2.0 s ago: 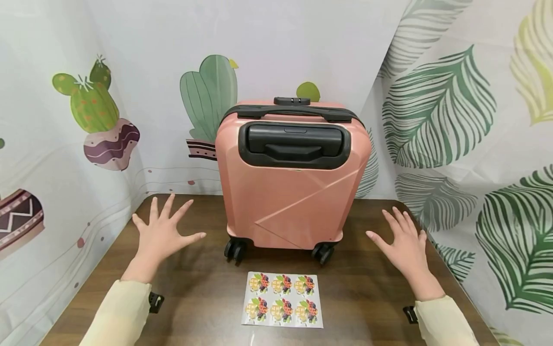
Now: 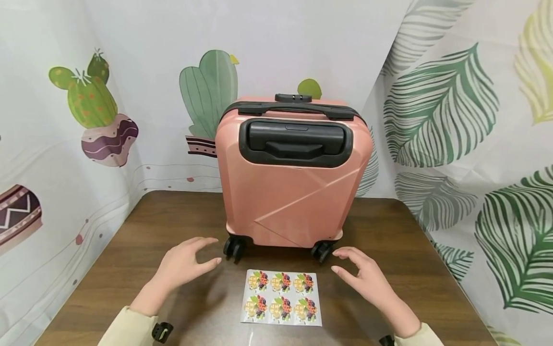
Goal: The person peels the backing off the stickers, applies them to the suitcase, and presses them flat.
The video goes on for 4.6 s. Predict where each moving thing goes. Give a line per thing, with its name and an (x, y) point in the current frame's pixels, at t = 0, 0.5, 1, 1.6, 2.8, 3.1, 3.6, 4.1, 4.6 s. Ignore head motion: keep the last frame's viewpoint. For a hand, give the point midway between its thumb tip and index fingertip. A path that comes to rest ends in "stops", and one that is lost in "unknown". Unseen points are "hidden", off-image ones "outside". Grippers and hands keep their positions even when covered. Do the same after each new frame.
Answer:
left hand: (219, 250) (229, 260) (239, 266) (247, 271) (251, 274) stops
right hand: (334, 262) (315, 268) (304, 273) (290, 275) (270, 274) (264, 282) stops

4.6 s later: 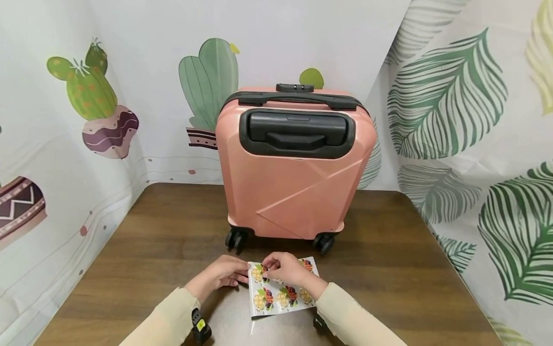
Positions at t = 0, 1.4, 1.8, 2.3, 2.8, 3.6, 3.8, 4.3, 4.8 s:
right hand: (264, 273) (258, 266) stops

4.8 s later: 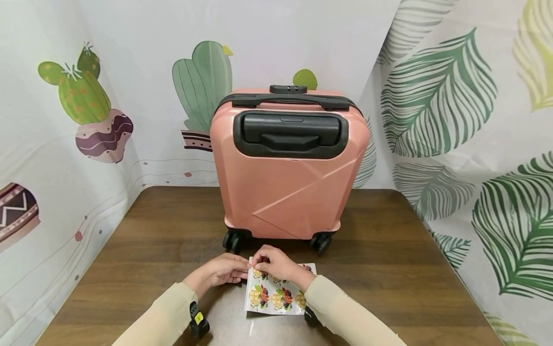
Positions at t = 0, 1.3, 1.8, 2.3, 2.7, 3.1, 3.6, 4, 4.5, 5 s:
right hand: (255, 268) (259, 268) (263, 267) (267, 266) (271, 265) (270, 265) (267, 266) (264, 265) stops

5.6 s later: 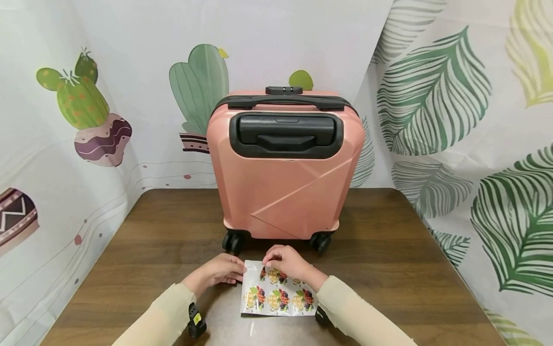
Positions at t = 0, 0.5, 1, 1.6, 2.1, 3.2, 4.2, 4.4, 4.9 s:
colorful fruit sticker: (264, 273) (264, 272) (266, 271) (268, 268) (271, 268) (261, 253) (255, 208) (254, 205) (253, 198)
right hand: (265, 266) (269, 266) (273, 265) (274, 263) (274, 261) (269, 246) (267, 203) (265, 200) (262, 193)

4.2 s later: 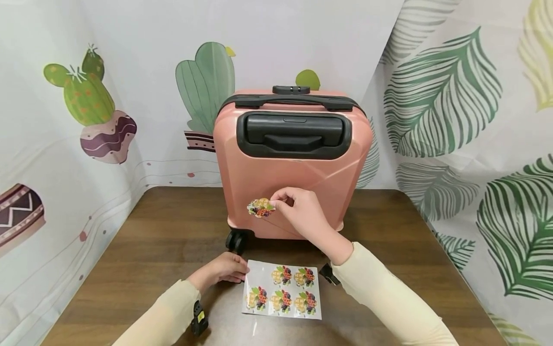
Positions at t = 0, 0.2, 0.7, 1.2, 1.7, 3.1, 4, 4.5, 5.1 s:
colorful fruit sticker: (261, 208) (260, 205) (259, 199) (257, 191) (257, 187) stops
right hand: (273, 203) (271, 200) (268, 193) (265, 185) (264, 182) (267, 182) (267, 184) (273, 208) (280, 228)

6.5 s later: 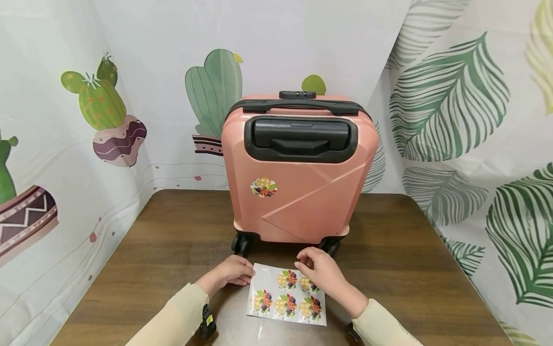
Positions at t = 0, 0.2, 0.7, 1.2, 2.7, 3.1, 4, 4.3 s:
left hand: (257, 276) (257, 277) (258, 277) (258, 276) (270, 272) (276, 272) (278, 276) (278, 276)

